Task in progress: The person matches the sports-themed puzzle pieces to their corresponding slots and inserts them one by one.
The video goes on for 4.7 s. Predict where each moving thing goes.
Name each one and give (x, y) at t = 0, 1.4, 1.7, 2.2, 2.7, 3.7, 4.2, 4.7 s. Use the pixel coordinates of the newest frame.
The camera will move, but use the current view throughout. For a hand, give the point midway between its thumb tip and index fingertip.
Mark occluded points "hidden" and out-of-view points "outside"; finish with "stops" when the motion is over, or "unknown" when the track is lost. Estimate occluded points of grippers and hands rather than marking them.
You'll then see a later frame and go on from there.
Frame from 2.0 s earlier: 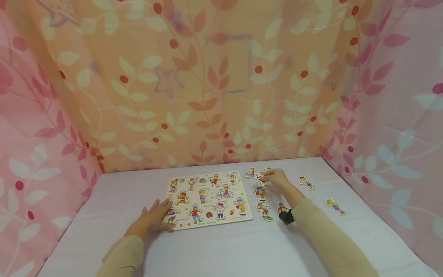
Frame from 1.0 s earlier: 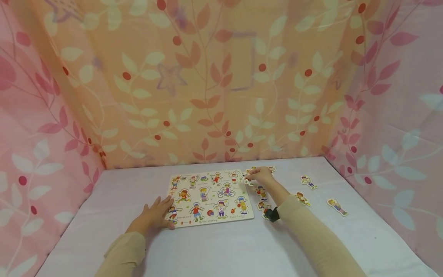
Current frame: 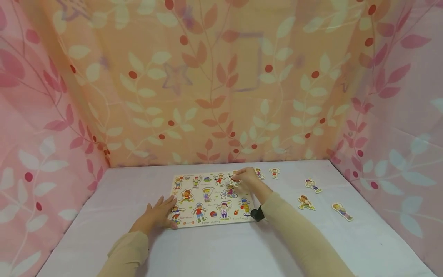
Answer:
red-shirted soccer player puzzle piece: (232, 179) (218, 179) stops
right hand: (233, 178) (219, 178) (219, 180) (220, 178) (234, 167) (269, 161) (276, 167) (279, 172)

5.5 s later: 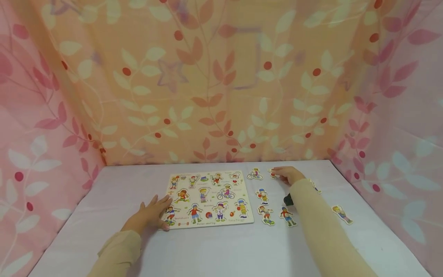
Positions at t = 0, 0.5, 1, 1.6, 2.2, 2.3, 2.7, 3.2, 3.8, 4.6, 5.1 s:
racket player in red shorts puzzle piece: (273, 173) (274, 173) (272, 173) (268, 174) (260, 172) (258, 172) (252, 173) (247, 176) (237, 179) stops
right hand: (274, 171) (271, 172) (272, 173) (267, 173) (259, 172) (258, 172) (252, 173) (244, 175) (235, 178) (234, 180) (242, 176)

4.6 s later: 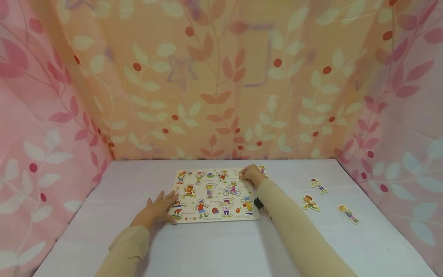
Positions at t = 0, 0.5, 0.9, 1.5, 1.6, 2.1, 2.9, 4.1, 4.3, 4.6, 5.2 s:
orange-shirted runner puzzle piece: (310, 202) (310, 202) (310, 202) (310, 202) (310, 202) (310, 202) (310, 202) (309, 203) (307, 201) (303, 197) (287, 191)
right hand: (240, 178) (248, 174) (261, 169) (279, 169) (283, 168) (302, 174) (312, 196) (311, 205) (309, 203) (304, 200) (287, 194)

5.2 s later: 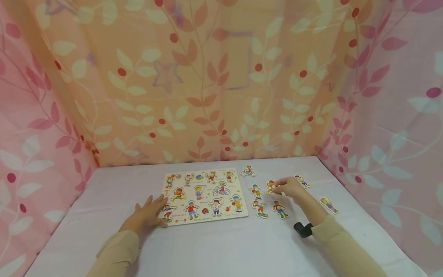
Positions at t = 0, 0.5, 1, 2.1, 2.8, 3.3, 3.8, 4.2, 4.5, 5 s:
orange-shirted runner puzzle piece: (273, 187) (257, 187) (247, 186) (224, 186) (211, 187) (204, 188) (199, 190) (194, 190) (189, 191) (183, 191)
right hand: (273, 190) (258, 189) (248, 189) (223, 189) (209, 191) (203, 192) (197, 193) (192, 194) (187, 194) (181, 195)

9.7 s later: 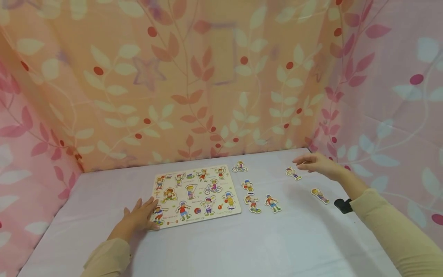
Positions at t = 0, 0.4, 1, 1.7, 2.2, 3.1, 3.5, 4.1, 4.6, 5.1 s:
blonde girl in purple puzzle piece: (320, 195) (320, 195) (320, 195) (321, 196) (317, 195) (311, 194) (302, 190) (289, 184) (275, 183) (264, 182)
right hand: (296, 165) (306, 173) (319, 190) (321, 197) unknown

